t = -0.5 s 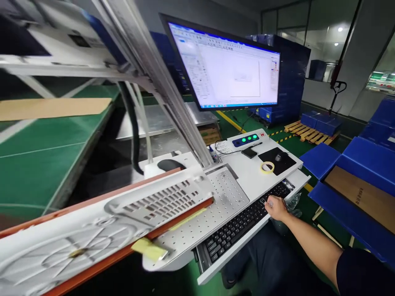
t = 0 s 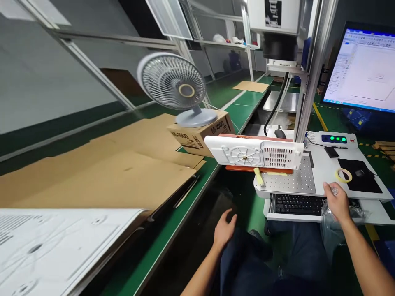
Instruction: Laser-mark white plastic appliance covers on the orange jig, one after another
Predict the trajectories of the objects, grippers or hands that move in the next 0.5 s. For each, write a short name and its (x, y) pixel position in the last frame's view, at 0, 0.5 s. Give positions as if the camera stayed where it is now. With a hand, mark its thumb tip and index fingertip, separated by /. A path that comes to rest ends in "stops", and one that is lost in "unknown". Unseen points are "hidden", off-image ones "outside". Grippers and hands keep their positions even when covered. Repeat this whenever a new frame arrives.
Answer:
clear plastic bag: (336, 224) (313, 204)
left hand: (234, 213)/(232, 209) (230, 153)/(215, 148)
right hand: (324, 183)/(326, 192) (291, 158)/(299, 156)

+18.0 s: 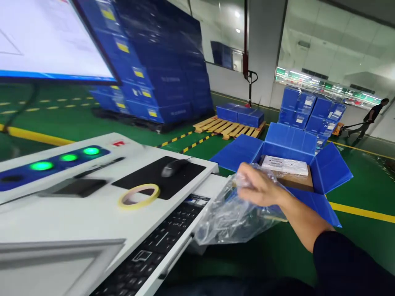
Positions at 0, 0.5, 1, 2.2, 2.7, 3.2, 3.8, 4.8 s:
clear plastic bag: (231, 215) (215, 248) outside (197, 182) hidden outside outside outside
right hand: (227, 202)/(235, 185) outside/(122, 243) outside/(95, 257) unknown

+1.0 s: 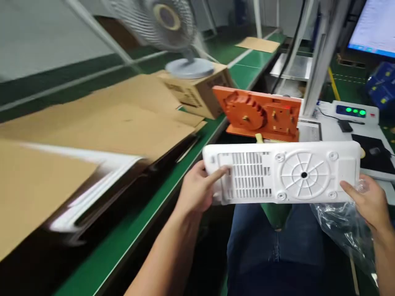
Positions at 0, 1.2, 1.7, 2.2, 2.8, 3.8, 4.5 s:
white plastic appliance cover: (281, 173) hidden hidden (170, 201) (252, 116) (255, 109) (254, 110)
clear plastic bag: (346, 230) hidden hidden (345, 227) (323, 179) (316, 165) (322, 176)
right hand: (341, 180)/(349, 177) outside unknown

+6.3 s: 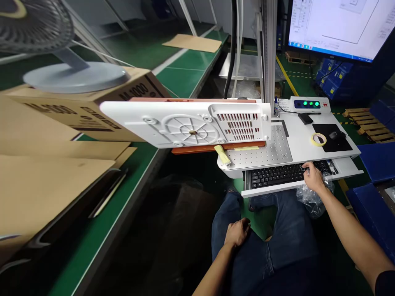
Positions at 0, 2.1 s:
clear plastic bag: (314, 196) (241, 218)
left hand: (249, 225)/(250, 224) (231, 218)/(234, 221)
right hand: (307, 172)/(304, 166) (281, 197)/(284, 197)

